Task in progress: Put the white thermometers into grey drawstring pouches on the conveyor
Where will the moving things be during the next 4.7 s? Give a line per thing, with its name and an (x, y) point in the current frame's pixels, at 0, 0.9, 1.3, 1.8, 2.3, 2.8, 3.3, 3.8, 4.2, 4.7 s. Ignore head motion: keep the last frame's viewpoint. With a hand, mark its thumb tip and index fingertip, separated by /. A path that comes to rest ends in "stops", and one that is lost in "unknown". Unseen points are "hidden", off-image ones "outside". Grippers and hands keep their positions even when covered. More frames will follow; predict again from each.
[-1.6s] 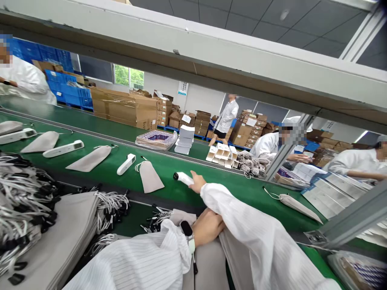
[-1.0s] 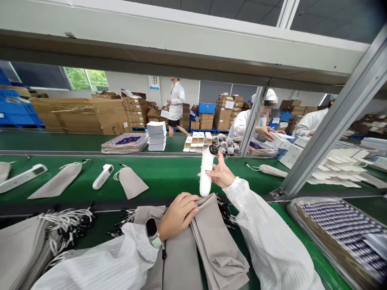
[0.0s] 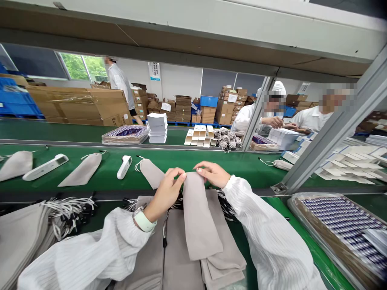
white thermometer: (124, 167) (124, 167) (124, 167) (124, 167) (124, 167) (171, 163) (207, 155) (203, 164) (205, 162) hidden
grey drawstring pouch: (200, 216) (225, 170) (218, 172) (225, 171) (225, 171) (225, 171) (225, 171) (225, 171) (225, 171) hidden
grey drawstring pouch: hidden (215, 231) (215, 231) (215, 231) (215, 231) (215, 231) (215, 231) (208, 227) (208, 223) (179, 215)
left hand: (185, 174)/(186, 176) (214, 231)/(223, 222) (200, 222)/(199, 227) (202, 216)/(202, 219) (196, 196)/(201, 188) (193, 199)/(196, 194) (196, 196)/(196, 195) (198, 197)/(193, 206) (197, 191)/(196, 199) (179, 167)/(178, 174)
right hand: (199, 169)/(196, 171) (230, 157)/(239, 154) (215, 165)/(217, 156) (269, 135)/(267, 133) (192, 160)/(187, 159) (173, 168)/(173, 159) (209, 156)/(217, 138) (203, 158)/(207, 142) (206, 155)/(209, 142) (192, 163)/(191, 164)

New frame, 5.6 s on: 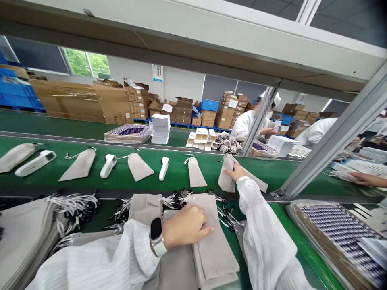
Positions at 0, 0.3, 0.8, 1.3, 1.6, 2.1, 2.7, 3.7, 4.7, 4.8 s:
white thermometer: (164, 168) (164, 168) (172, 169) (206, 162) (208, 167) (196, 178) hidden hidden hidden hidden
white thermometer: (108, 166) (108, 166) (108, 166) (108, 166) (108, 166) (108, 166) (108, 166) (108, 166) (198, 165) (202, 162)
grey drawstring pouch: (227, 173) (248, 175) (322, 182) stops
grey drawstring pouch: (214, 240) (214, 240) (214, 240) (214, 240) (212, 236) (190, 236) (182, 219) (229, 173) (271, 175) (271, 175)
grey drawstring pouch: hidden hidden hidden hidden hidden (215, 240) (215, 240) (215, 240) (215, 240) (212, 231)
left hand: (212, 229)/(203, 233) (201, 202)/(205, 195) (199, 206)/(202, 205) (202, 203)/(199, 203) (204, 196)/(201, 201) (196, 181)/(195, 186) (193, 176)/(188, 181) (219, 242)/(208, 247) (192, 204)/(195, 206) (191, 202)/(193, 205)
right hand: (226, 172)/(230, 163) (210, 175)/(210, 165) (172, 173)/(173, 170) (212, 166)/(220, 146) (209, 170)/(215, 147) (198, 177)/(194, 179) (201, 169)/(191, 175) (228, 174)/(233, 169) (197, 172)/(199, 165) (200, 166)/(203, 159)

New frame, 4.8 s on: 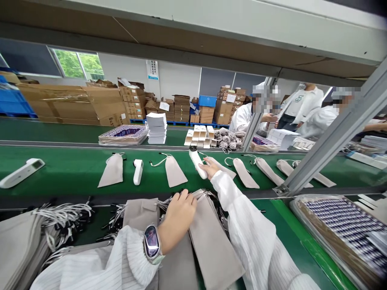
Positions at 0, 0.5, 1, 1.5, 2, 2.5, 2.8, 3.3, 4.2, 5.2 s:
white thermometer: (198, 163) (206, 169) hidden hidden hidden hidden hidden hidden hidden hidden
white thermometer: (138, 172) (138, 172) (138, 172) (138, 172) (138, 172) (138, 172) (190, 169) (193, 169) (202, 168) hidden
grey drawstring pouch: (212, 242) (219, 247) (187, 243) (199, 231) (226, 167) (232, 170) (249, 176) stops
grey drawstring pouch: hidden hidden (226, 240) (226, 240) (226, 240) (226, 240) (226, 240) (215, 248) (215, 243) (199, 188)
left hand: (190, 204)/(193, 206) (205, 206)/(198, 211) (190, 179)/(188, 185) (194, 191)/(198, 205) (219, 236)/(225, 221) (208, 214)/(209, 209) (200, 210)/(203, 207) (200, 210)/(199, 212) (195, 188)/(191, 194) (191, 181)/(194, 184)
right hand: (199, 165)/(202, 157) (205, 164)/(208, 145) (188, 171)/(193, 191) (208, 160)/(204, 170) (240, 149)/(242, 146) (227, 166)/(233, 159) (189, 184)/(190, 178) unknown

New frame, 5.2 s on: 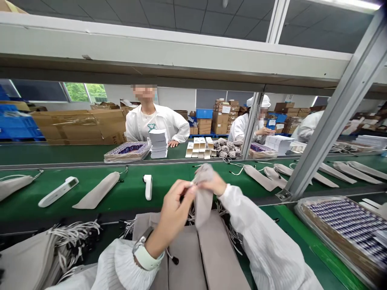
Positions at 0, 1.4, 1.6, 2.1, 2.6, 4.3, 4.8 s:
white thermometer: (148, 187) (174, 182) (183, 180) (205, 182) hidden hidden hidden
grey drawstring pouch: (203, 196) (284, 172) stops
grey drawstring pouch: (219, 254) (219, 254) (219, 254) (213, 233) (192, 234) (221, 184) (225, 184)
left hand: (196, 190)/(199, 193) (202, 222)/(209, 214) (204, 218)/(204, 221) (203, 204)/(201, 213) (194, 192)/(193, 200) (216, 234)/(221, 231) unknown
right hand: (200, 187)/(199, 176) (168, 192)/(171, 179) (181, 181)/(186, 174) (201, 171)/(202, 168) (190, 186)/(204, 200) (221, 182)/(224, 176) (170, 204)/(163, 197)

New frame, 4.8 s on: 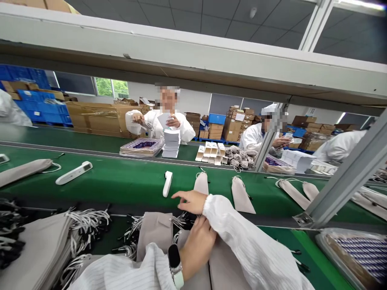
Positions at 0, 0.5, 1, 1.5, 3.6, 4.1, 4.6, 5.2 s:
white thermometer: (167, 183) (176, 179) (217, 183) (219, 188) hidden hidden hidden hidden
grey drawstring pouch: (225, 266) (225, 258) (226, 250) (229, 252) hidden (225, 195) (246, 191) (246, 191)
grey drawstring pouch: hidden hidden hidden hidden hidden hidden (238, 258) (214, 263)
stack of grey pouches: (207, 284) (207, 284) (207, 284) (207, 284) (207, 284) (199, 268) (251, 269) (219, 269)
right hand: (179, 206)/(172, 197) (182, 186)/(181, 178) (214, 185)/(222, 167) (212, 183)/(215, 171) unknown

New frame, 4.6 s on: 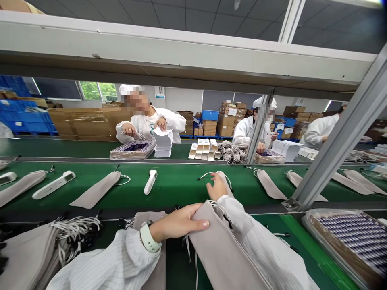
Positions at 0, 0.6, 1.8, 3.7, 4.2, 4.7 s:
grey drawstring pouch: (223, 248) (205, 255) (187, 247) (182, 225) (201, 225) (218, 186)
stack of grey pouches: (223, 256) (206, 261) (187, 239) stops
left hand: (209, 226)/(214, 218) (198, 237)/(198, 224) (191, 220)/(183, 220) (188, 187)/(186, 193) (184, 181)/(188, 197) (186, 226)/(189, 219)
right hand: (209, 186)/(209, 177) (208, 212)/(212, 209) (195, 214)/(197, 211) (190, 181)/(192, 203) (195, 206)/(185, 193) (219, 181)/(226, 174)

